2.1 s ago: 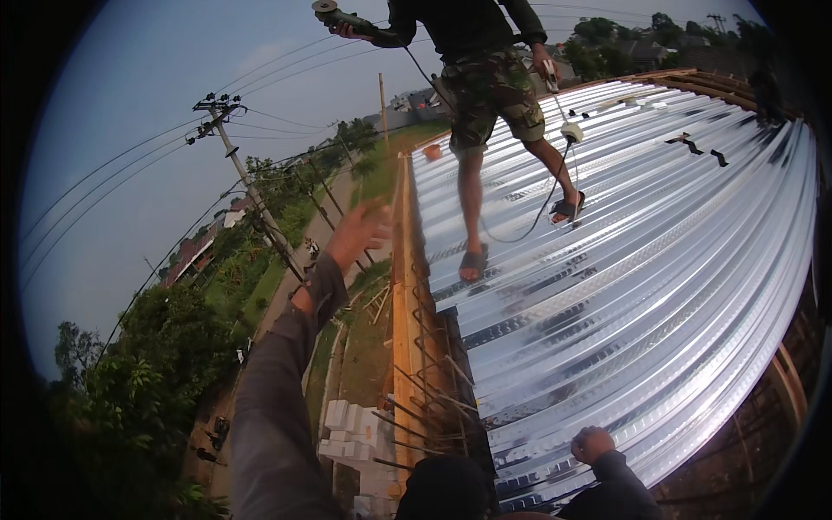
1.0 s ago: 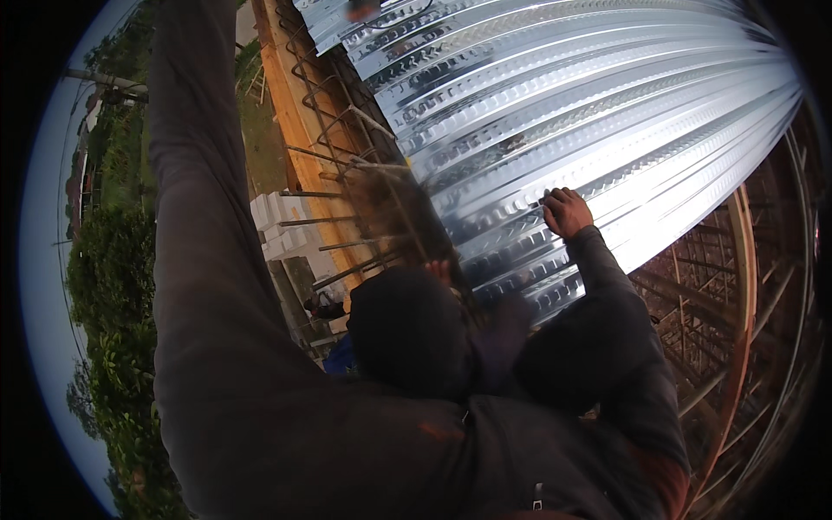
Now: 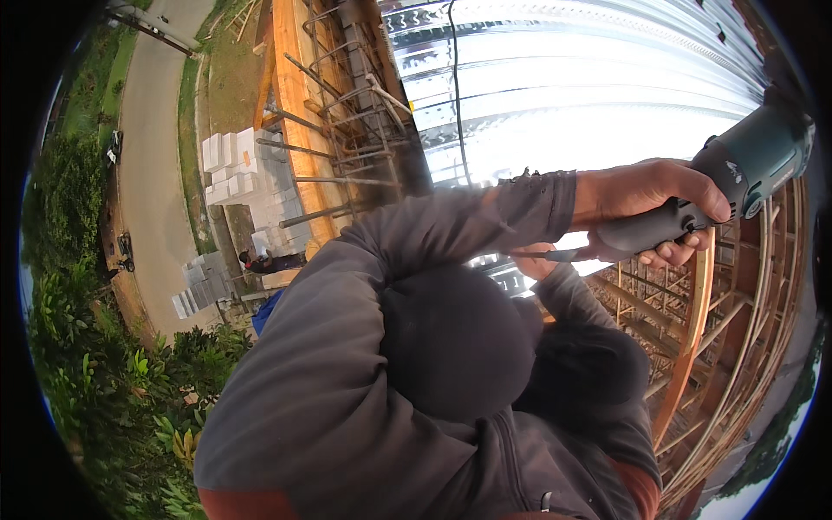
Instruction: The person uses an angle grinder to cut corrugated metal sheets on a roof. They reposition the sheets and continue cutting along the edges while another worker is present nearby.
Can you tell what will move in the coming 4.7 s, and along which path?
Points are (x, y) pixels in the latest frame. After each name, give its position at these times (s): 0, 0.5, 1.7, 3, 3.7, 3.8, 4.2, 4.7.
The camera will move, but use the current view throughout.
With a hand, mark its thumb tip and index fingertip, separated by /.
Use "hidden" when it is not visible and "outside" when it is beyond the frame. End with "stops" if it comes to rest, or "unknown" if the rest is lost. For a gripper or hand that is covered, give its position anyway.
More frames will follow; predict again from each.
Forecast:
teal angle grinder: (728, 175) (508, 157) (422, 185) (411, 151) (405, 143) (402, 143) (393, 141) (389, 144)
left hand: (717, 214)/(705, 227) (494, 190)/(504, 198) (372, 238)/(361, 218) (371, 214)/(356, 184) (361, 213)/(350, 185) (358, 213)/(347, 186) (347, 208)/(339, 178) (344, 207)/(337, 178)
right hand: (510, 258)/(511, 247) (541, 239)/(526, 225) (401, 185)/(401, 188) (409, 152)/(398, 159) (401, 153)/(392, 165) (397, 151)/(391, 164) (389, 150)/(382, 164) (391, 149)/(380, 165)

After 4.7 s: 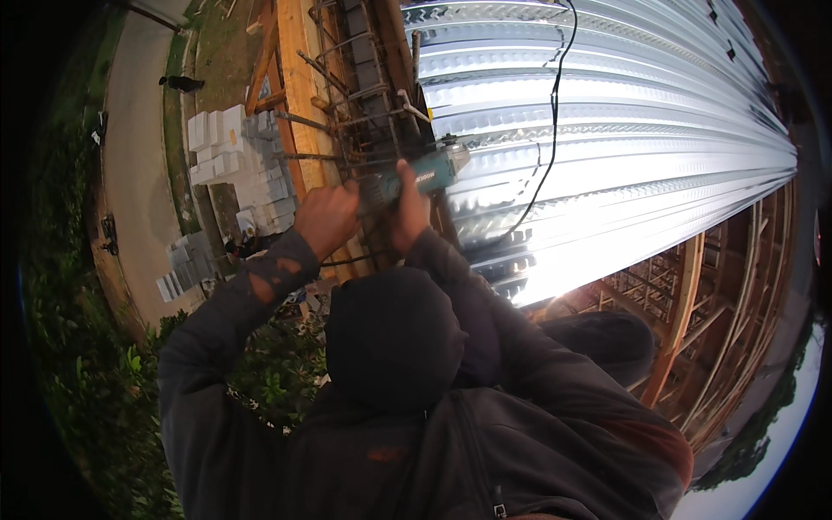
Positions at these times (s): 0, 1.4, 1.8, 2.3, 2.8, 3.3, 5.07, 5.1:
teal angle grinder: (419, 175) (416, 175) (417, 174) (422, 170) (435, 167) (423, 170) (434, 174) (438, 171)
left hand: (355, 221)/(348, 191) (355, 218)/(345, 194) (357, 215)/(348, 190) (358, 207)/(351, 190) (373, 205)/(362, 186) (364, 209)/(351, 191) (364, 213)/(357, 182) (366, 209)/(359, 177)
right hand: (406, 163)/(390, 175) (403, 162)/(390, 173) (405, 159)/(390, 170) (384, 184)/(403, 157) (421, 151)/(407, 160) (406, 155)/(398, 163) (418, 161)/(409, 166) (421, 159)/(413, 162)

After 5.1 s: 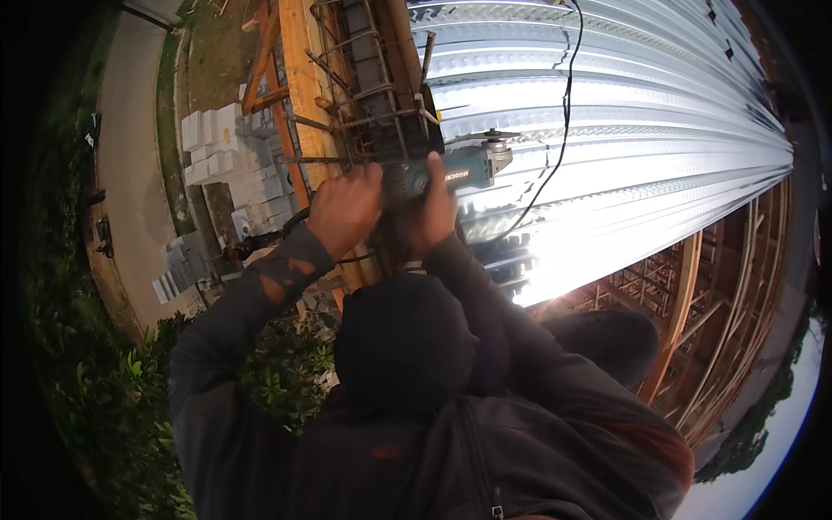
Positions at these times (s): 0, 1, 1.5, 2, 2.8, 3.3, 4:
teal angle grinder: (450, 170) (391, 52) (415, 69) (407, 78) (419, 63) (395, 77) (401, 80)
left hand: (376, 209)/(369, 177) (307, 90)/(296, 60) (339, 95)/(329, 65) (339, 105)/(339, 73) (336, 103)/(337, 87) (331, 111)/(315, 96) (337, 110)/(318, 84)
right hand: (433, 159)/(423, 161) (362, 69)/(363, 59) (360, 80)/(351, 79) (369, 74)/(358, 71) (373, 56)/(371, 67) (352, 68)/(356, 77) (357, 68)/(351, 71)

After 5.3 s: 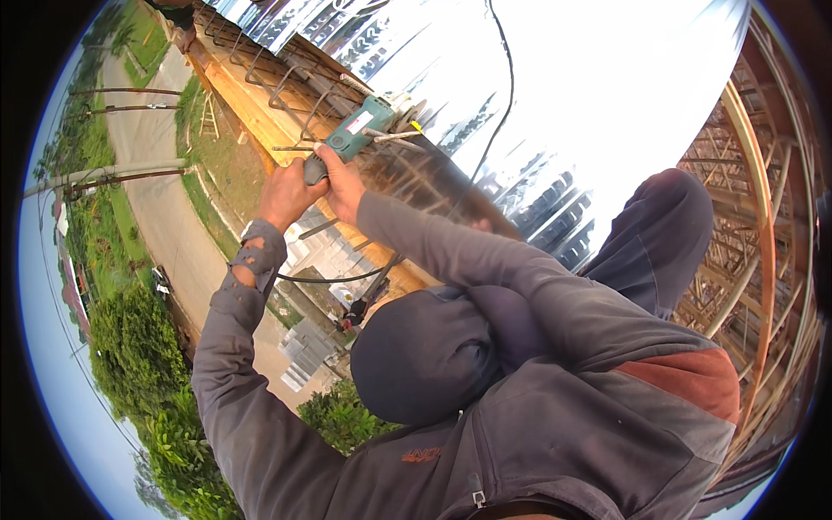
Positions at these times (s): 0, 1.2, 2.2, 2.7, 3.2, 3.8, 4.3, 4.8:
right hand: (320, 145)/(321, 149) (323, 146)/(321, 149) (324, 144)/(324, 146) (324, 144)/(327, 145) (321, 144)/(329, 142) (324, 143)/(330, 142) (325, 141)/(331, 139) (327, 138)/(334, 135)

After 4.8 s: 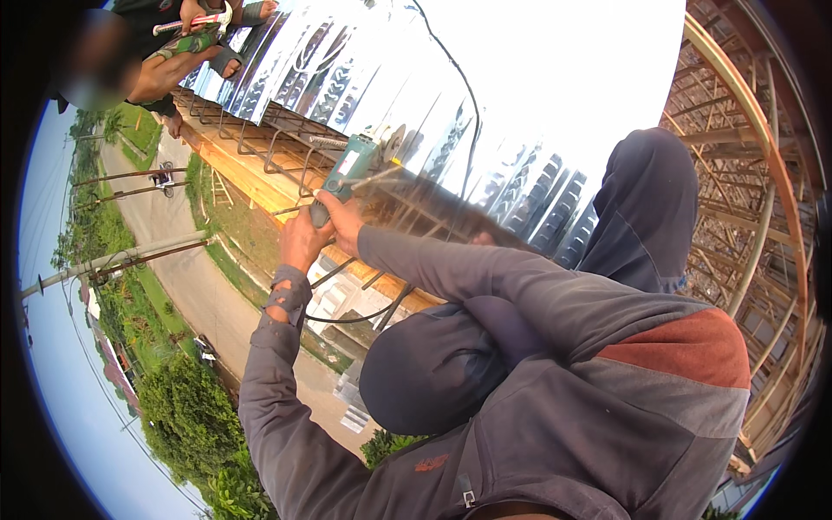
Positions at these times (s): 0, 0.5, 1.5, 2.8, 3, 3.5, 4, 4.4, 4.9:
teal angle grinder: (351, 166) (352, 165) (296, 169) (438, 105) (442, 81) (453, 132) (452, 124) stops
left hand: (334, 220)/(312, 217) (334, 217)/(312, 217) (313, 254)/(284, 260) (529, 147)/(513, 143) (538, 124)/(507, 131) (526, 153)/(493, 173) (524, 145)/(496, 155) stops
right hand: (318, 193)/(326, 188) (320, 190)/(324, 188) (272, 226)/(280, 208) (449, 120)/(456, 128) (456, 99)/(462, 113) (466, 151)/(471, 156) (469, 143)/(473, 148) (466, 140)/(469, 146) (464, 139)/(470, 144)

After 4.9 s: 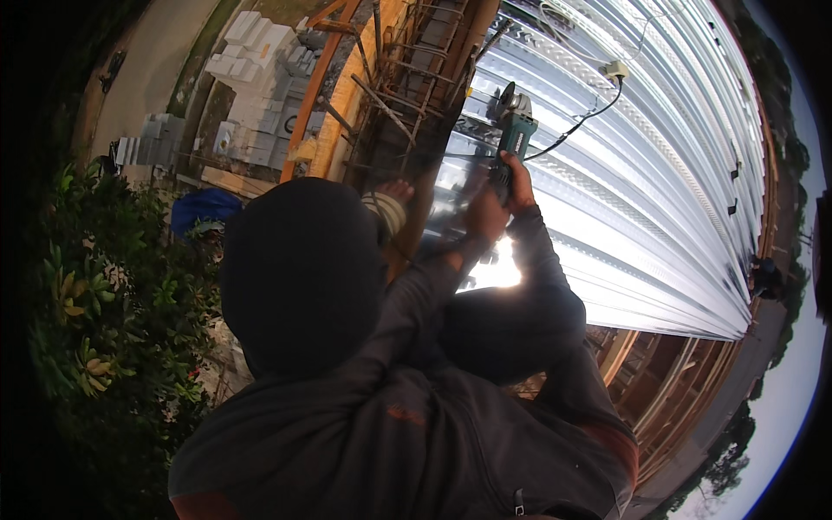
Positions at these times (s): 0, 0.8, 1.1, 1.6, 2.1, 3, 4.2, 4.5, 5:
left hand: (508, 205)/(495, 184) (511, 204)/(494, 186) (510, 202)/(494, 183) (513, 203)/(495, 183) (510, 205)/(487, 171) (510, 204)/(486, 168) (518, 201)/(492, 179) stops

